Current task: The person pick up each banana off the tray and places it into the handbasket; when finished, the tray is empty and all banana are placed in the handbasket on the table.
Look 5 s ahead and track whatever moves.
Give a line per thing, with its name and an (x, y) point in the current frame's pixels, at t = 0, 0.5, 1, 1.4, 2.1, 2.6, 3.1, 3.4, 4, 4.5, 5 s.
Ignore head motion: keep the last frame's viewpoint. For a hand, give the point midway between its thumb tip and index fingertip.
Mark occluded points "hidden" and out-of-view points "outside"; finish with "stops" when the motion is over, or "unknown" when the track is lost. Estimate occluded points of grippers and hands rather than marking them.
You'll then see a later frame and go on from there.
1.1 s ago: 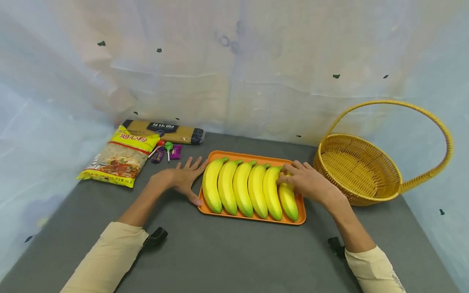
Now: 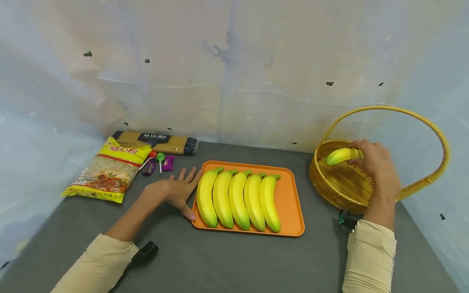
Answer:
yellow banana: (342, 155) (331, 160) (329, 160) (336, 160) stops
yellow banana: (267, 202) (267, 202) (267, 202) (267, 202) (267, 202) (267, 202) (273, 203) (277, 203) (302, 183) (349, 166) (337, 168)
right hand: (346, 154) (335, 162) (331, 162) (335, 158) (293, 170) (270, 192) (271, 192) (271, 193) (300, 171) (356, 162) (347, 165)

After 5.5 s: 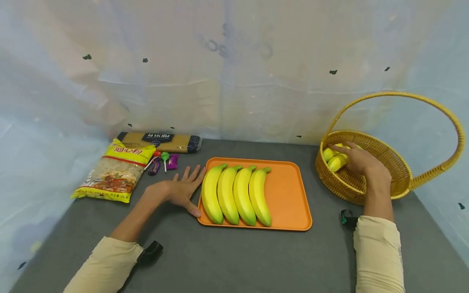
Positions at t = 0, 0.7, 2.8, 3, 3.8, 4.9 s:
yellow banana: (257, 196) (257, 196) (267, 198) (266, 195) (341, 138) (355, 172)
right hand: (338, 153) (341, 156) (265, 193) (264, 189) (341, 139) (358, 169)

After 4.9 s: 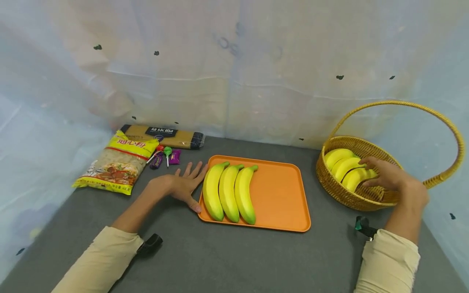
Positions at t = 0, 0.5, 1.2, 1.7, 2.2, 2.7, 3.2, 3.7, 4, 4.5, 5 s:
yellow banana: (243, 194) (243, 194) (243, 194) (250, 199) (262, 196) (310, 149) (363, 137) (349, 147) (336, 154) stops
right hand: (358, 174) (358, 173) (288, 170) (248, 194) (263, 188) (307, 151) (369, 132) (356, 142) (341, 151) (339, 149) (324, 142)

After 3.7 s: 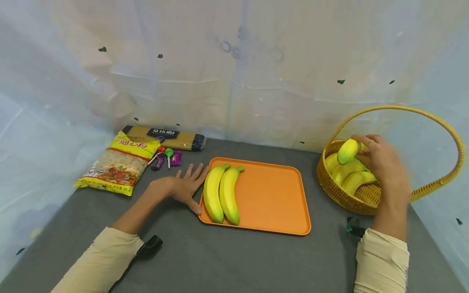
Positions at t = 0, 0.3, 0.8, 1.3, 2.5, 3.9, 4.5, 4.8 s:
yellow banana: (350, 150) (336, 157) (334, 156) (337, 153) stops
yellow banana: (227, 195) (227, 195) (227, 195) (227, 195) (238, 200) (345, 135) (350, 160) (347, 167)
right hand: (357, 146) (341, 154) (340, 152) (325, 145) (234, 200) (352, 134) (352, 157) (350, 164)

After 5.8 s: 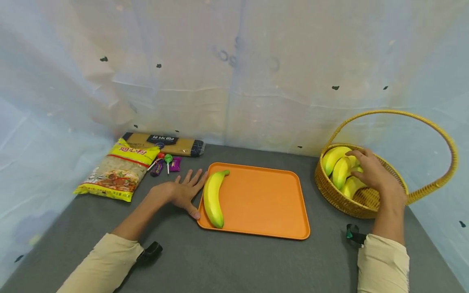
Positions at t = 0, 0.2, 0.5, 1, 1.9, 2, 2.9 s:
yellow banana: (212, 198) (212, 198) (212, 198) (212, 198) (244, 205) (245, 203) (354, 154)
right hand: (347, 164) (350, 161) (341, 153) (248, 175) (239, 201) (245, 196) (355, 155)

